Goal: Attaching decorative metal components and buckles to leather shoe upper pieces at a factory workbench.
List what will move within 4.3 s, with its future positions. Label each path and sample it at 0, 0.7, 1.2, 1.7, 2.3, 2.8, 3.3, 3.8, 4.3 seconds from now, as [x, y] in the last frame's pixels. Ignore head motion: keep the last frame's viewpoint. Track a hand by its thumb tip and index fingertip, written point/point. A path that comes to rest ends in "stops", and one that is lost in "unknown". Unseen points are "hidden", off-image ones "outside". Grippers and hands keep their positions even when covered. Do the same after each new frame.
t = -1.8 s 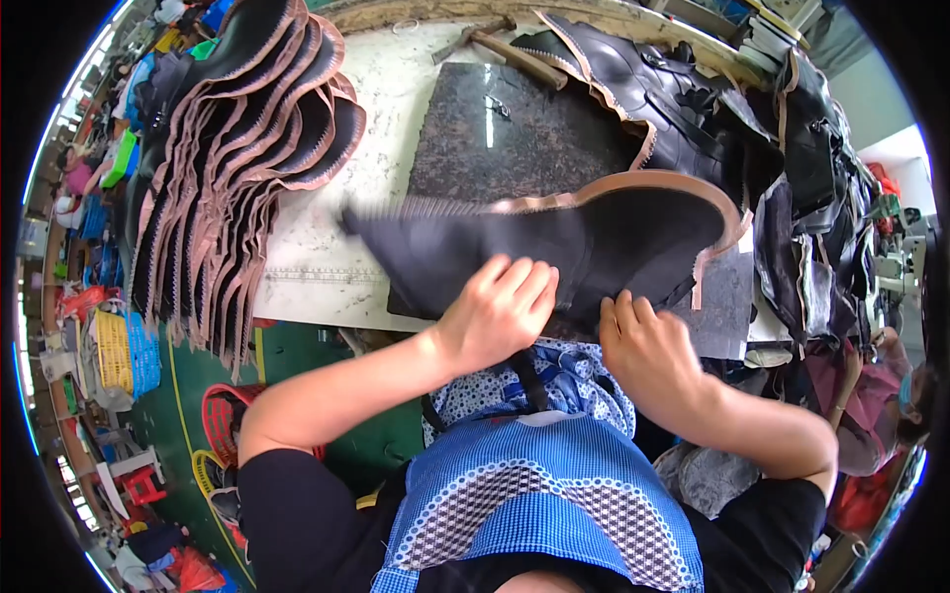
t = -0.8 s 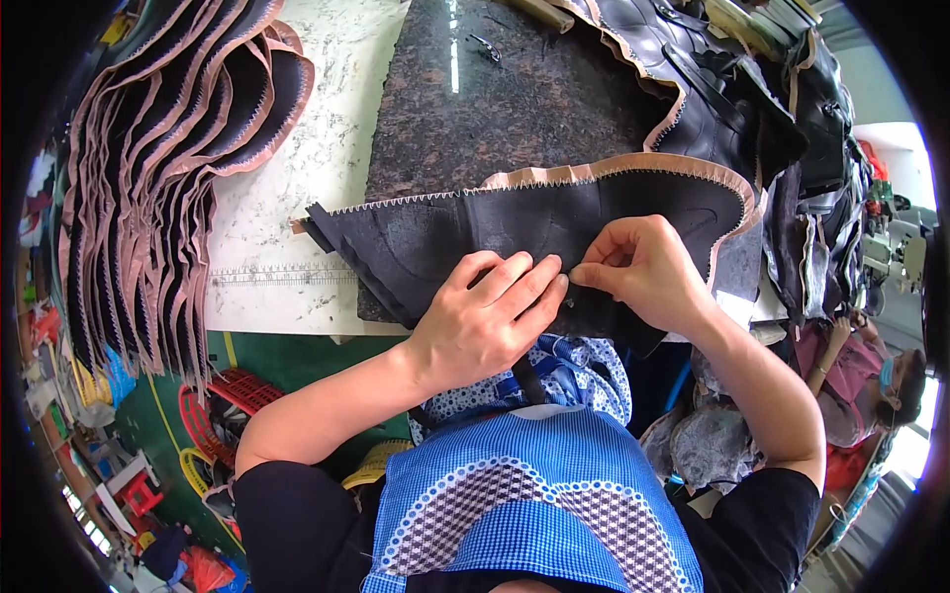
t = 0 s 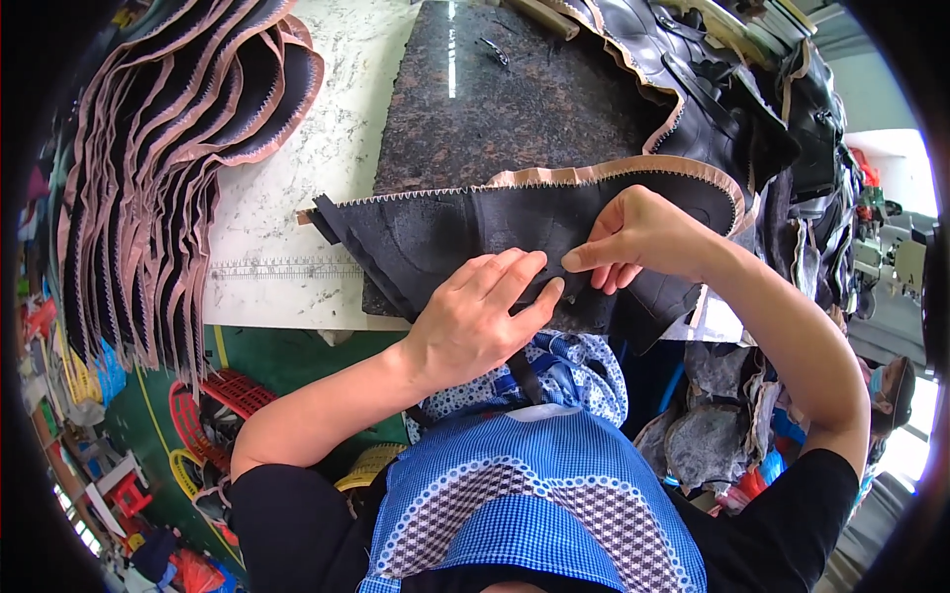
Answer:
black leather shoe upper with tan trim: [542, 230] [534, 225] [528, 222] [559, 238] hidden [113, 76] hidden hidden hidden
black leather shoe upper with tan trim: [690, 67] [690, 67] [690, 67] [690, 67] [754, 16] [602, 212] stops
small dark metal ornament: [494, 53] [494, 53] [494, 53] [494, 53] [494, 53] [494, 53] [484, 67] [543, 246] [559, 335]
left hand: [530, 312]/[556, 286] [528, 337]/[551, 291] [538, 350]/[558, 291] [521, 310]/[541, 247] unknown
right hand: [576, 265]/[599, 272] [555, 268]/[569, 254] [551, 262]/[574, 252] [625, 203]/[620, 200] [812, 54]/[804, 33] [611, 203]/[615, 172] [500, 75]/[486, 81] [576, 267]/[540, 223] [575, 344]/[545, 295]

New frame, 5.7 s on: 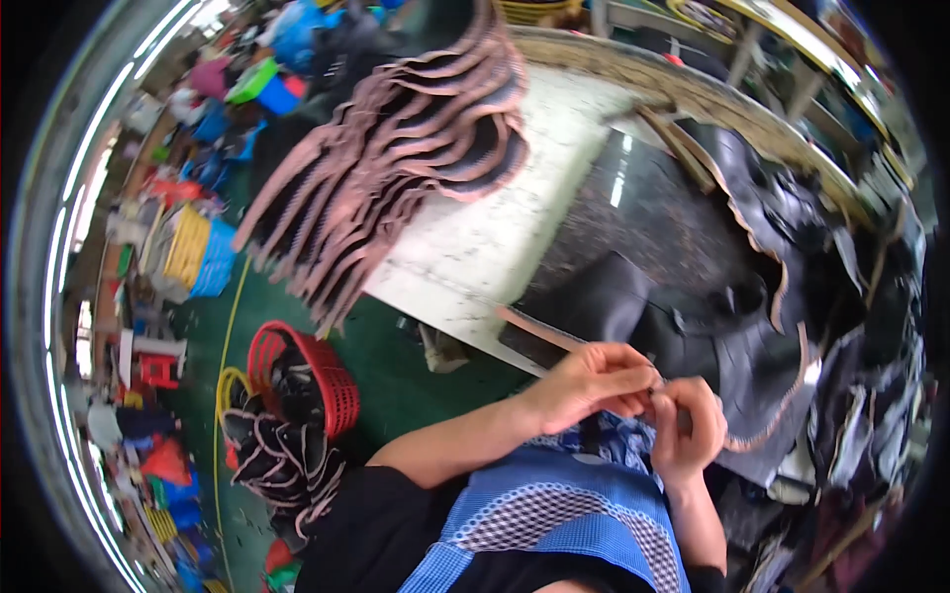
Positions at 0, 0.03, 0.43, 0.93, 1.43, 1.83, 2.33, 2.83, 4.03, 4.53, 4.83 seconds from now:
black leather shoe upper with tan trim: [683, 338] [683, 338] [683, 338] [683, 338] [683, 338] [683, 338] [683, 338] [683, 338] [675, 378] [674, 389] [671, 393]
small dark metal ornament: [655, 388] [656, 389] [644, 387] [634, 388] [628, 371] [624, 390] [636, 400] [650, 433] [676, 388] [669, 402] [664, 404]
left hand: [639, 376]/[648, 381] [644, 372]/[656, 376] [643, 389]/[645, 392] [623, 388]/[640, 391] [609, 371]/[626, 360] [607, 383]/[621, 380] [620, 398]/[634, 397] [641, 422]/[640, 427] [661, 389]/[668, 372] [654, 416]/[654, 389] [651, 419]/[654, 391]
right hand: [655, 396]/[655, 397] [658, 396]/[664, 395] [645, 400]/[653, 385] [655, 382]/[654, 364] [646, 402]/[644, 375] [646, 408]/[637, 389] [650, 415]/[653, 403] [655, 442]/[660, 435] [690, 397]/[689, 390] [673, 409]/[688, 393] [671, 412]/[683, 404]

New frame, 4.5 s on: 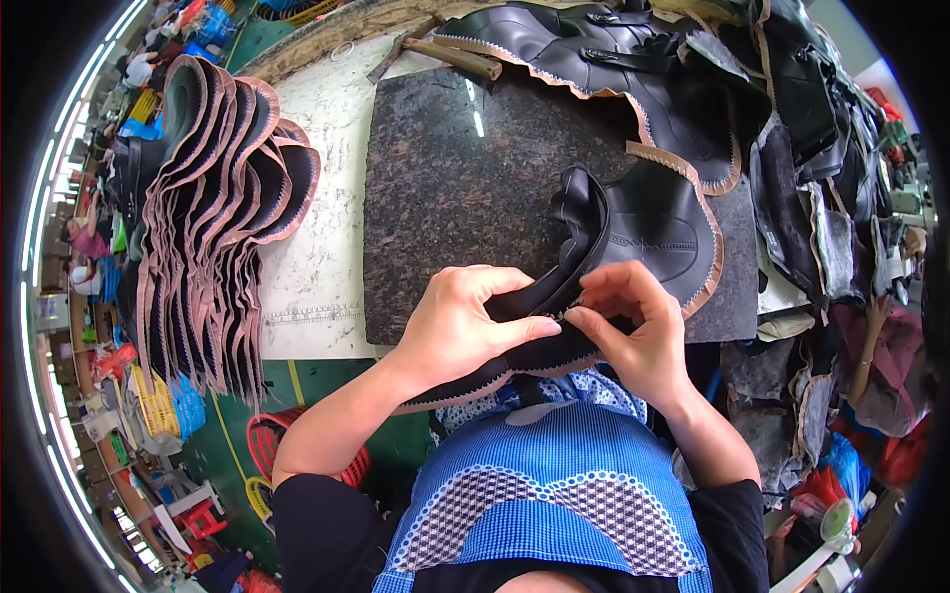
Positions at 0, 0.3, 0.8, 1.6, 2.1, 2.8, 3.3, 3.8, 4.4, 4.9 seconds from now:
black leather shoe upper with tan trim: [561, 296] [560, 302] [560, 302] [559, 303] [553, 308] [558, 331] [551, 349] [561, 130] [501, 259] [489, 260]
left hand: [552, 336]/[541, 306] [552, 341]/[540, 309] [549, 342]/[540, 315] [543, 337]/[537, 318] [528, 345]/[523, 323] [534, 365]/[521, 348] [518, 377]/[511, 374] [470, 168]/[529, 104] [500, 327]/[509, 287] [500, 331]/[512, 297]
right hand: [576, 317]/[583, 292] [576, 321]/[583, 306] [573, 321]/[581, 309] [573, 323]/[576, 309] [569, 319]/[573, 287] [583, 365]/[568, 336] [592, 361]/[569, 335] [693, 165]/[683, 100] [564, 296]/[566, 279] [536, 292]/[558, 282]

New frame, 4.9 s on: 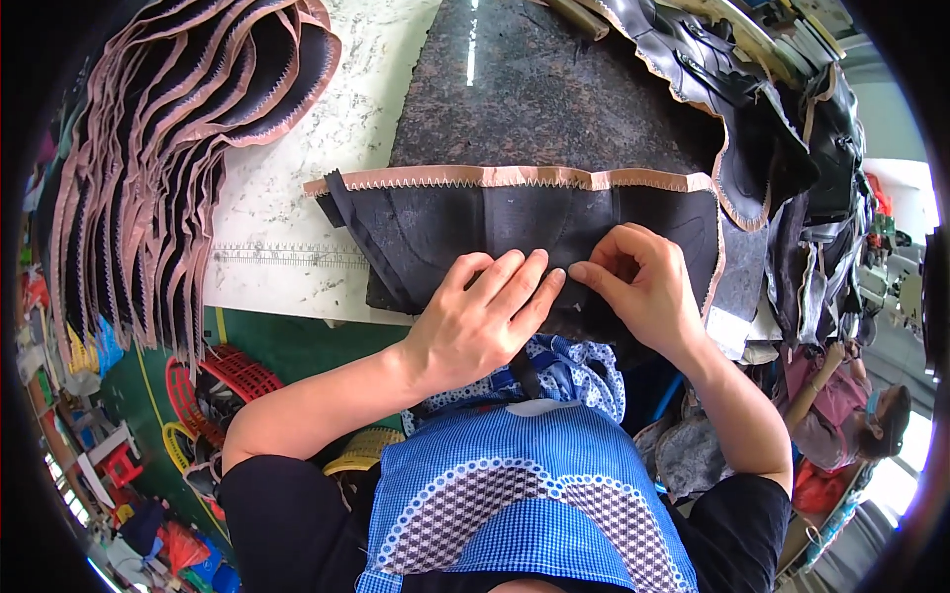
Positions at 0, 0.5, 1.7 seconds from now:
black leather shoe upper with tan trim: [542, 230] [539, 227] [528, 214]
right hand: [577, 276]/[601, 271] [570, 273]/[611, 267] [551, 258]/[585, 248]

